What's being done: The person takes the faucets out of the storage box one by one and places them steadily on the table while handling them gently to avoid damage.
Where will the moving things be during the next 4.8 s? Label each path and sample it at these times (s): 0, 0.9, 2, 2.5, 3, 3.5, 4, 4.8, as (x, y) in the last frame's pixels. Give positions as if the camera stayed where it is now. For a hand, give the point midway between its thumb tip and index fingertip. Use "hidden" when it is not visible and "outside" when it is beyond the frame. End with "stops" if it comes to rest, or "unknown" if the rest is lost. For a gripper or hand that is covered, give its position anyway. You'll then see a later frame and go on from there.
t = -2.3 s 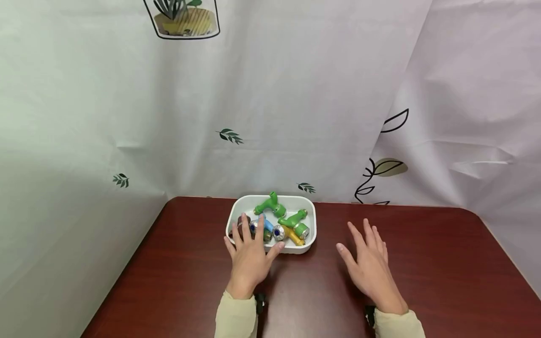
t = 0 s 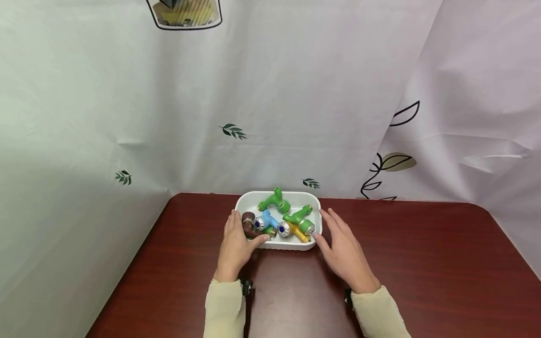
green faucet: (299, 219) (299, 219) (299, 218) (299, 217) (298, 215) (297, 213) (298, 208) (307, 207)
right hand: (315, 225) (301, 226) (292, 226) (296, 224) (294, 222) (296, 221) (296, 218) (305, 216)

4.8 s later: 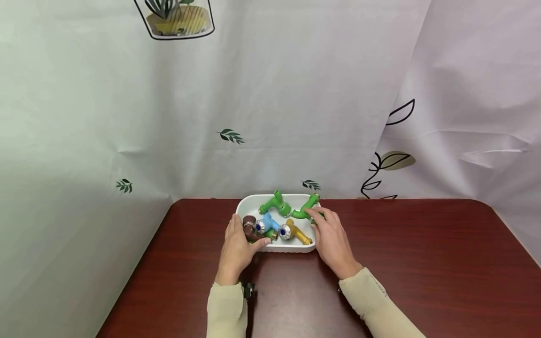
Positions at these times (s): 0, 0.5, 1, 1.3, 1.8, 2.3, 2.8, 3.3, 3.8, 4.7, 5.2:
green faucet: (307, 209) (314, 209) (324, 208) (332, 209) (338, 213) (339, 218) (337, 222) stops
right hand: (305, 218) (313, 217) (326, 217) (334, 218) (341, 221) (342, 224) (340, 229) stops

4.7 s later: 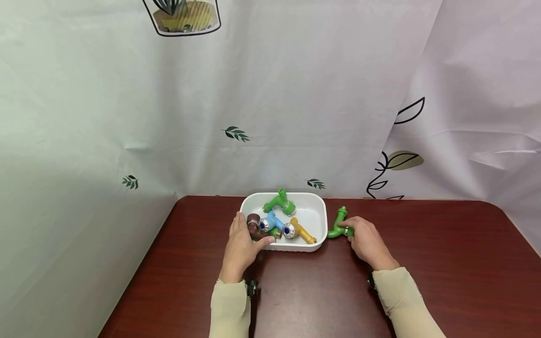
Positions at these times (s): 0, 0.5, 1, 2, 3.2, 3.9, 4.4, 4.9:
right hand: (344, 233) (344, 231) (336, 222) (308, 226) (289, 230) (285, 232) stops

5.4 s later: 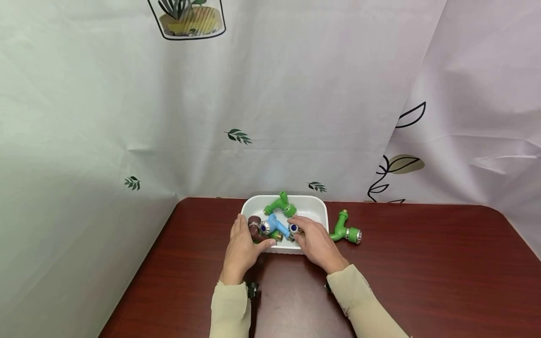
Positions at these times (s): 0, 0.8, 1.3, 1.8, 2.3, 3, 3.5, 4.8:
yellow faucet: (297, 229) (303, 226) (307, 224) (308, 224) (308, 222) (310, 219) (312, 218) (333, 218)
right hand: (288, 230) (293, 227) (299, 226) (306, 225) (311, 224) (316, 222) (321, 222) (342, 221)

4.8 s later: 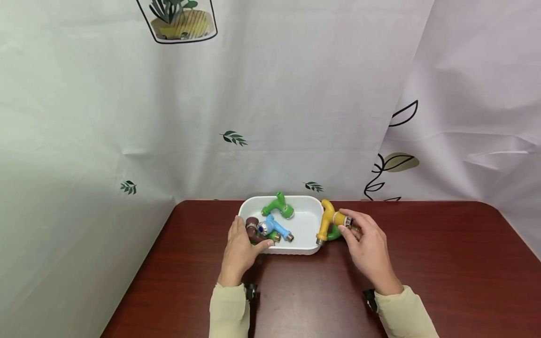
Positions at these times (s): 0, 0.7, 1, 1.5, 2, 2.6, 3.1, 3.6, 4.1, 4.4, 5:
yellow faucet: (330, 217) (344, 215) (349, 215) (354, 220) (359, 224) (363, 229) (367, 230) stops
right hand: (338, 221) (355, 219) (361, 219) (367, 223) (372, 226) (378, 231) (382, 230) (384, 231) stops

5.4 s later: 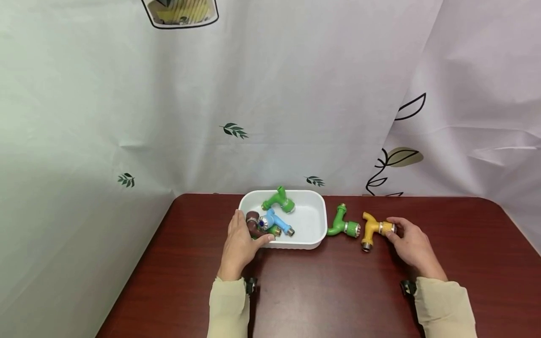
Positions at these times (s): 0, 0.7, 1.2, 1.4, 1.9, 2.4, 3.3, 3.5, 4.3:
right hand: (389, 228) (387, 218) (375, 217) (372, 217) (356, 216) (338, 216) (302, 223) (297, 225) (282, 224)

